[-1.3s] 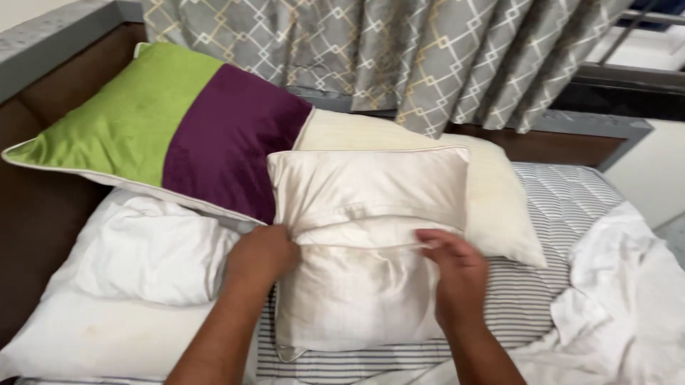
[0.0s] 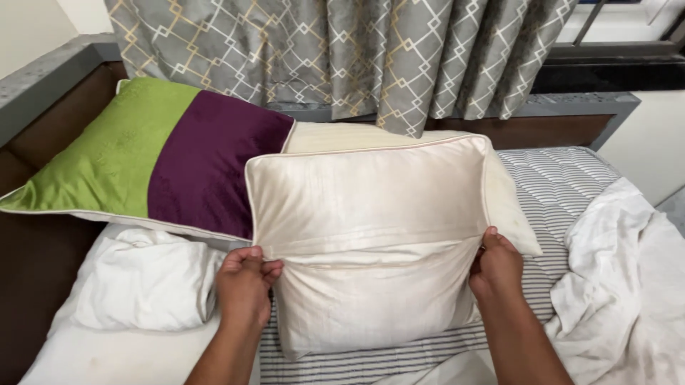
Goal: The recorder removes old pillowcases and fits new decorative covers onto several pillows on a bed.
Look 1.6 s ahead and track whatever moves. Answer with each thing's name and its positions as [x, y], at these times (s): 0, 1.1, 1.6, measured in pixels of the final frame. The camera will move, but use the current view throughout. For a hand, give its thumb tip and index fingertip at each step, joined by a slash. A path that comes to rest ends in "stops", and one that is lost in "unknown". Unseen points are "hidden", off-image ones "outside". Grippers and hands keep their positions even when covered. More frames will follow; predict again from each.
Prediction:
green and purple cushion with cream back: [369, 246] [379, 247] [389, 250]
left hand: [256, 248]/[260, 251] [275, 250]/[249, 201] [292, 249]/[287, 242]

